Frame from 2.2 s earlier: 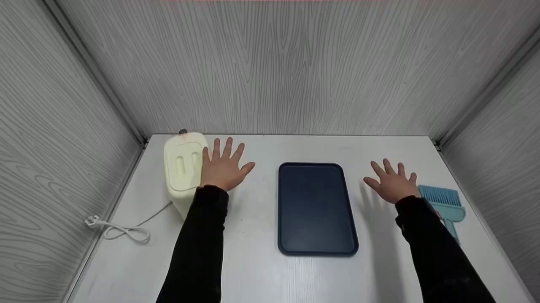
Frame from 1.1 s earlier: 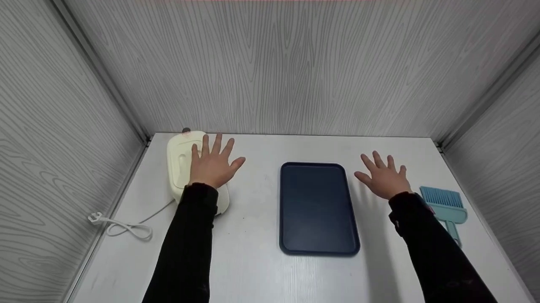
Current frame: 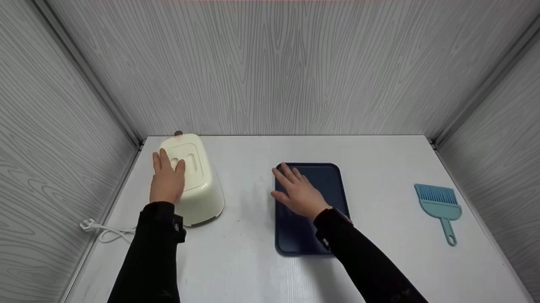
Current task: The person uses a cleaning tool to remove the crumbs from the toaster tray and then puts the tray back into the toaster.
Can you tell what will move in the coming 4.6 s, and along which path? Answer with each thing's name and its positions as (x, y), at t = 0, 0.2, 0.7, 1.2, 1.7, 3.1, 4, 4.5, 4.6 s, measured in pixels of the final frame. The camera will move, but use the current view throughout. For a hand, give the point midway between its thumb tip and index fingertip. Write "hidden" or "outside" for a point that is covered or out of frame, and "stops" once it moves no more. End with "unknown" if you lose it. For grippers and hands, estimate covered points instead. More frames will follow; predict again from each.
cream toaster with power cord: (192, 179) (191, 180) (200, 181) (217, 177) (228, 174) stops

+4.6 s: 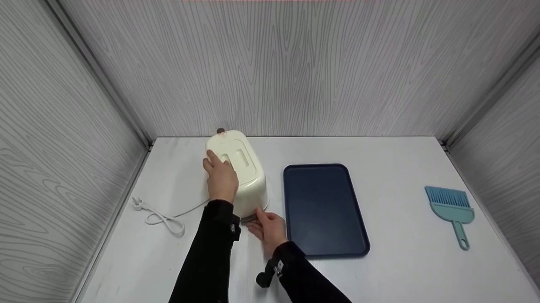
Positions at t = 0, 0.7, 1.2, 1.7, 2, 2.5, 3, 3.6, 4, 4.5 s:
right hand: (254, 208) (254, 210) (255, 211) (256, 213) (256, 214) (256, 216) (258, 219) (258, 221) (259, 224) (261, 228)

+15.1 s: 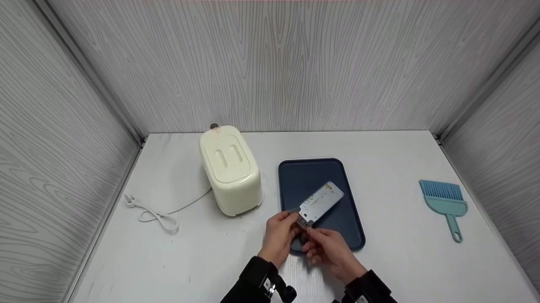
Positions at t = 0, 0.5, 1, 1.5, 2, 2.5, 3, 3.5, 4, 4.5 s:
teal hand brush: (445, 204) (445, 204) (445, 204) (446, 204) (438, 201) (439, 198) (433, 194) (419, 189) (400, 199) (397, 201)
right hand: (302, 227) (354, 212) (425, 205) (450, 226) (445, 223) (446, 215) (451, 197) (439, 181) (413, 176) (399, 182)

